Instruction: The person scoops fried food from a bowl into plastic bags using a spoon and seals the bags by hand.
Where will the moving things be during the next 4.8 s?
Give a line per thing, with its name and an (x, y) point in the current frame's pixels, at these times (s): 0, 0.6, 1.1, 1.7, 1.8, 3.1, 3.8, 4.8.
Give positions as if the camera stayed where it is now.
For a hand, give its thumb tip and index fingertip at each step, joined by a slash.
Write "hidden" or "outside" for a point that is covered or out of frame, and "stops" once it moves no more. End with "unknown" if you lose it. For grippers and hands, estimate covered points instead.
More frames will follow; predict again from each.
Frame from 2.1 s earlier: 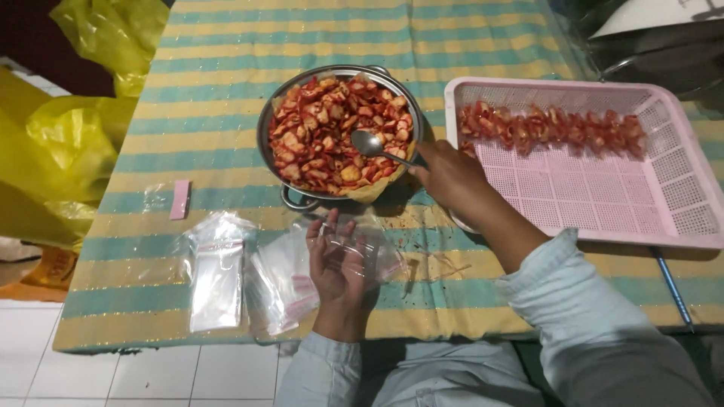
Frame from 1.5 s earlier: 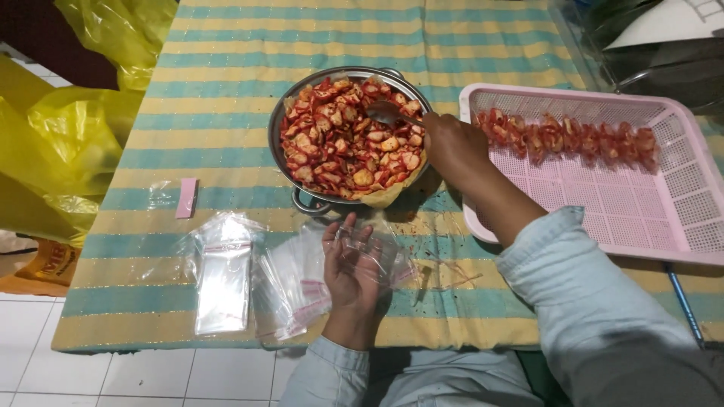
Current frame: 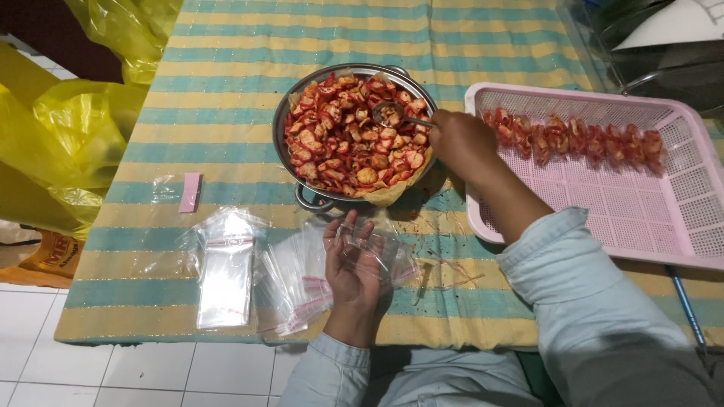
metal spoon: (403, 118) (386, 141) (401, 137) (443, 181) (447, 198) (417, 163) (408, 137) (378, 163)
small clear plastic bag: (369, 249) (368, 248) (365, 249) (360, 249) (358, 249) (353, 246) (353, 239) (354, 240)
left hand: (342, 240)/(337, 224) (343, 238)/(337, 225) (334, 239)/(332, 225) (317, 236)/(320, 228) (314, 235)/(319, 228) (316, 234)/(319, 224) (317, 233)/(320, 222) (321, 230)/(323, 218)
right hand: (436, 136)/(432, 135) (411, 141)/(406, 141) (434, 142)/(427, 141) (488, 174)/(477, 171) (496, 191)/(485, 184) (479, 180)/(463, 166) (443, 154)/(445, 150) (409, 166)/(405, 165)

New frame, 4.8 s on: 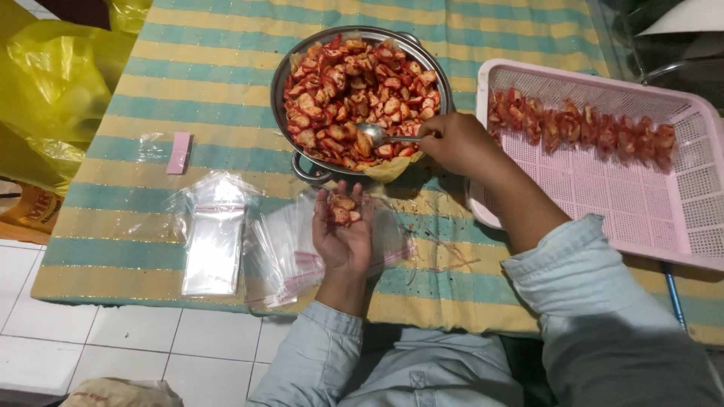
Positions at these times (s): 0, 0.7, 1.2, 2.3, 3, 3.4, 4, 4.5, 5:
metal spoon: (388, 138) (398, 138) (459, 161) (438, 144) (402, 137) (405, 140) (461, 165) (401, 212) (400, 198)
right hand: (421, 143)/(416, 141) (429, 144)/(422, 142) (509, 157)/(498, 152) (502, 168)/(488, 159) (446, 146)/(437, 140) (444, 140)/(438, 140) (520, 159)/(511, 156) (454, 224)/(438, 219) (458, 221)/(440, 200)

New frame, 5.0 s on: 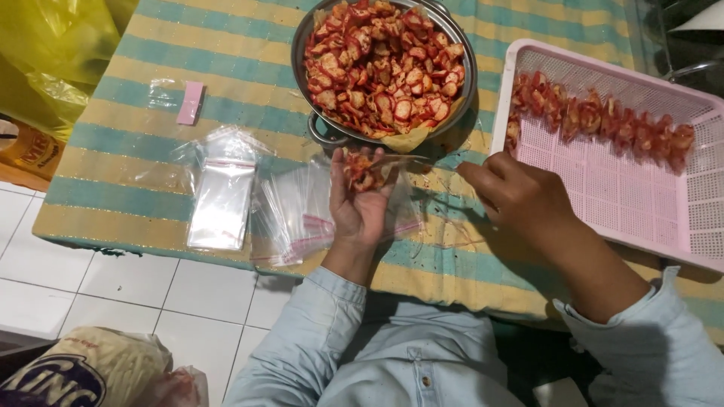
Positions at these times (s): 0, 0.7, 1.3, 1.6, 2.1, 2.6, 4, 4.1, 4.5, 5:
metal spoon: (421, 163) (461, 99) (421, 110) stops
small clear plastic bag: (369, 177) (372, 180) (386, 185) (419, 196) (439, 227) (431, 226) (432, 224) (434, 225) (426, 219) (430, 229)
left hand: (334, 165)/(338, 149) (343, 167)/(338, 151) (359, 173)/(369, 154) (379, 179)/(401, 165) (409, 209)/(425, 198) (414, 201)/(419, 190) (416, 205)/(415, 207) (417, 205)/(416, 208) (401, 200)/(399, 204) (412, 200)/(420, 203)
right hand: (478, 191)/(463, 168) (511, 123)/(505, 109) (438, 194)/(425, 169) (452, 201)/(447, 196) (466, 182)/(461, 177) (449, 205)/(450, 197) (461, 214)/(462, 200) (467, 223)/(460, 197) (461, 198)/(462, 194) (455, 197)/(456, 194)

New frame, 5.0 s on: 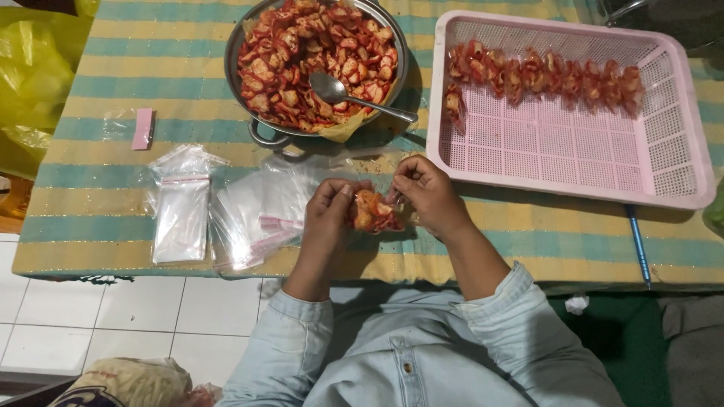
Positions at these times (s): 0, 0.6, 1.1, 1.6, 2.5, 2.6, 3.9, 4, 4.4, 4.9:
small clear plastic bag: (373, 210) (384, 227) (385, 230) (383, 234) (381, 230) (377, 222) (384, 230) (384, 230) (385, 226) (389, 220)
left hand: (349, 185)/(357, 186) (365, 202)/(362, 166) (372, 209)/(373, 172) (372, 219)/(380, 181) (360, 212)/(361, 174) (354, 209)/(356, 178) (357, 210)/(361, 206) (361, 214)/(364, 215) (350, 214)/(345, 224) (378, 232)/(353, 217)
right hand: (394, 176)/(396, 173) (363, 182)/(360, 161) (377, 174)/(374, 171) (390, 170)/(388, 168) (472, 119)/(458, 134) (487, 121)/(480, 128) (404, 207)/(398, 203) (407, 207)/(400, 204) (412, 205)/(405, 208) (421, 202)/(405, 207)

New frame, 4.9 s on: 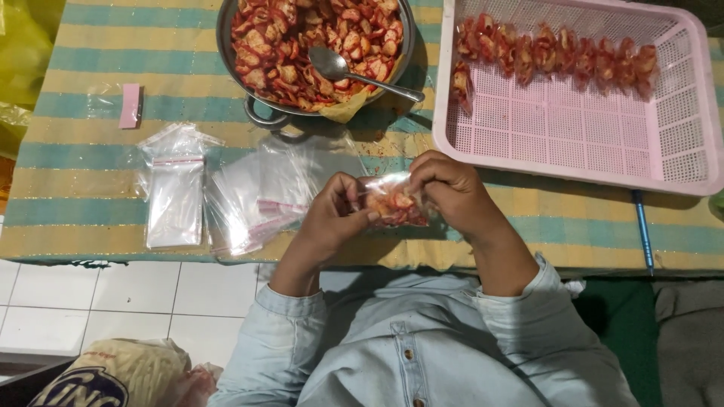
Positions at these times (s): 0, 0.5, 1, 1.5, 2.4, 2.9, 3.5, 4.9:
small clear plastic bag: (393, 202) (388, 210) (396, 210) (506, 62) (483, 86) stops
small clear plastic bag: hidden hidden hidden hidden (357, 179) (381, 180) (375, 191) (372, 196)
left hand: (382, 215)/(356, 199) (369, 225)/(350, 208) (380, 224)/(369, 198) (323, 197)/(297, 152) (334, 197)/(339, 186) (382, 185)/(374, 168) (361, 180)/(360, 177) (352, 177)/(352, 170)
right hand: (428, 184)/(411, 189) (400, 201)/(393, 190) (404, 221)/(395, 179) (519, 84)/(516, 58) (393, 171)/(373, 149) (392, 163)/(393, 153) (391, 175)/(392, 161) (387, 206)/(362, 174)

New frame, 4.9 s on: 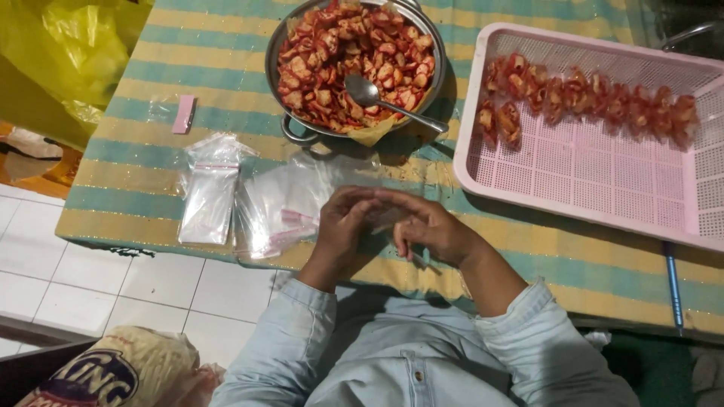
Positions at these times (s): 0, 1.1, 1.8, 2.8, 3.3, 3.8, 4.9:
metal spoon: (386, 104) (386, 104) (386, 104) (376, 61) (347, 78) (367, 90) (414, 75)
small clear plastic bag: (387, 219) (381, 196) (363, 176) (345, 175) (347, 176) (346, 176) (298, 138)
left hand: (370, 200)/(371, 193) (397, 204)/(352, 151) (324, 147)/(313, 136) (333, 158)/(324, 146) (333, 157)/(325, 145) (333, 157)/(325, 144) (254, 120)/(275, 113)
right hand: (400, 230)/(380, 198) (387, 241)/(367, 179) (415, 205)/(408, 194) (408, 83)/(415, 86) (381, 87)/(383, 89) (397, 88)/(392, 96) (473, 71)/(458, 77)

